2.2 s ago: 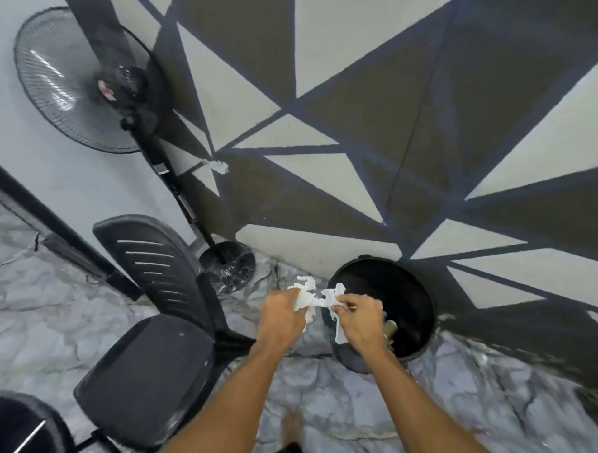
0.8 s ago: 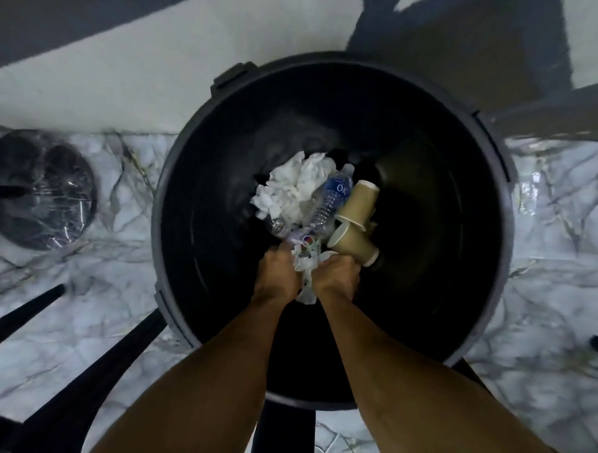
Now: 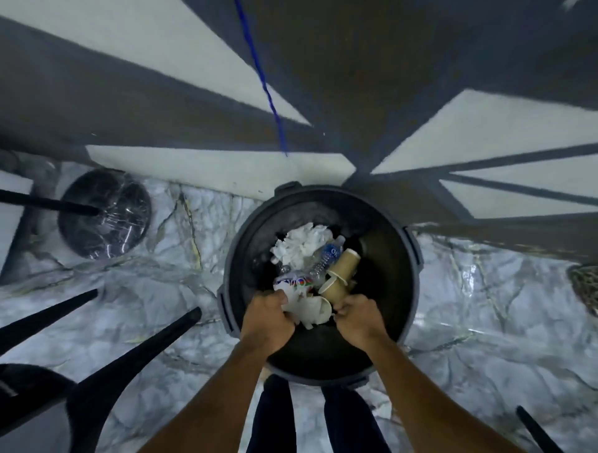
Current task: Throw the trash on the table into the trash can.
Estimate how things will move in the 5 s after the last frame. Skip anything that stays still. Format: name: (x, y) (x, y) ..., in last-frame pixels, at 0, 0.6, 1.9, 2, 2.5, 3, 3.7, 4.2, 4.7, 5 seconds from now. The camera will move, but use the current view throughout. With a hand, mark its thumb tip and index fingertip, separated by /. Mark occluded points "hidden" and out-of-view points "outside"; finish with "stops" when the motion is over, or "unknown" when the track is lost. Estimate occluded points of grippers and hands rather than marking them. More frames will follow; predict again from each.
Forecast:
left hand: (288, 315)/(286, 310) outside unknown
right hand: (338, 319)/(334, 318) outside unknown

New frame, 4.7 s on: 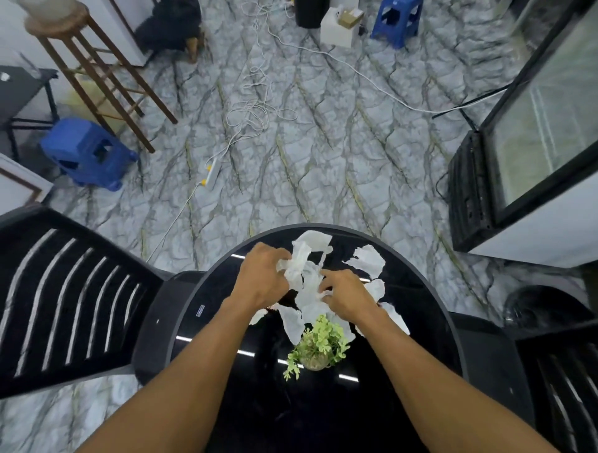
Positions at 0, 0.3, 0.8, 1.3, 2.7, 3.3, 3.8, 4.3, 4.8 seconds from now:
bunch of torn white tissue scraps: (311, 280) (326, 269) (332, 282) (335, 301) (298, 294) (275, 309) (366, 265) outside hidden
left hand: (279, 274)/(289, 259) (307, 252)/(319, 225) (306, 256)/(311, 243) (317, 306)/(317, 283) (276, 302)/(284, 289) (245, 343)/(244, 326) (337, 262)/(337, 247) outside outside
right hand: (327, 296)/(320, 290) (338, 288)/(327, 273) (368, 281)/(359, 277) (351, 325)/(357, 299) (326, 291)/(319, 273) (319, 285)/(314, 273) (396, 277)/(403, 257) outside unknown

